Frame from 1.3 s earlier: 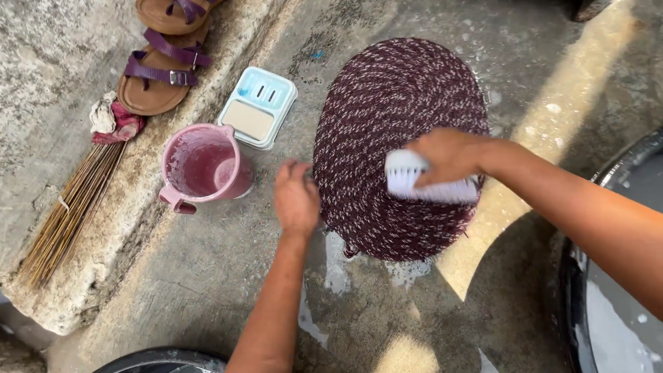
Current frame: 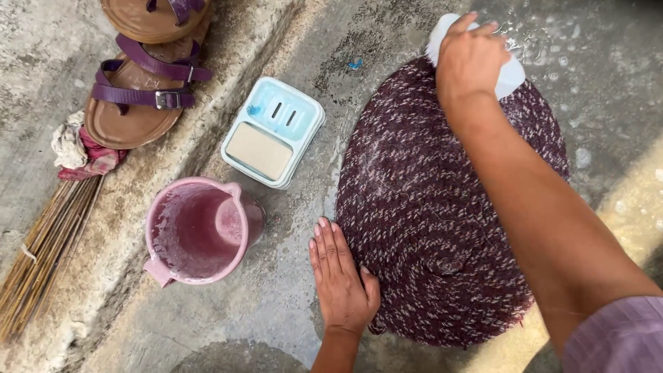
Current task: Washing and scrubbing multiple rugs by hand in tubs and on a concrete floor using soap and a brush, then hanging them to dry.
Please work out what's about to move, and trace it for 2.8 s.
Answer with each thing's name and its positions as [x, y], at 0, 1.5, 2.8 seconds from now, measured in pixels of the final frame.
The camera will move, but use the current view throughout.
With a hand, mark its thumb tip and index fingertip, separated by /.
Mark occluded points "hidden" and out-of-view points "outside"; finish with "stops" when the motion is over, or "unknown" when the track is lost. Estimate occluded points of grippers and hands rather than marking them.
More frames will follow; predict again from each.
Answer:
white plastic scrub brush: [476, 56] [575, 204] [446, 211]
left hand: [360, 269]/[326, 224] [441, 266]/[431, 223] [425, 273]/[416, 230]
right hand: [436, 82]/[437, 36] [531, 237]/[578, 205] [435, 210]/[462, 160]

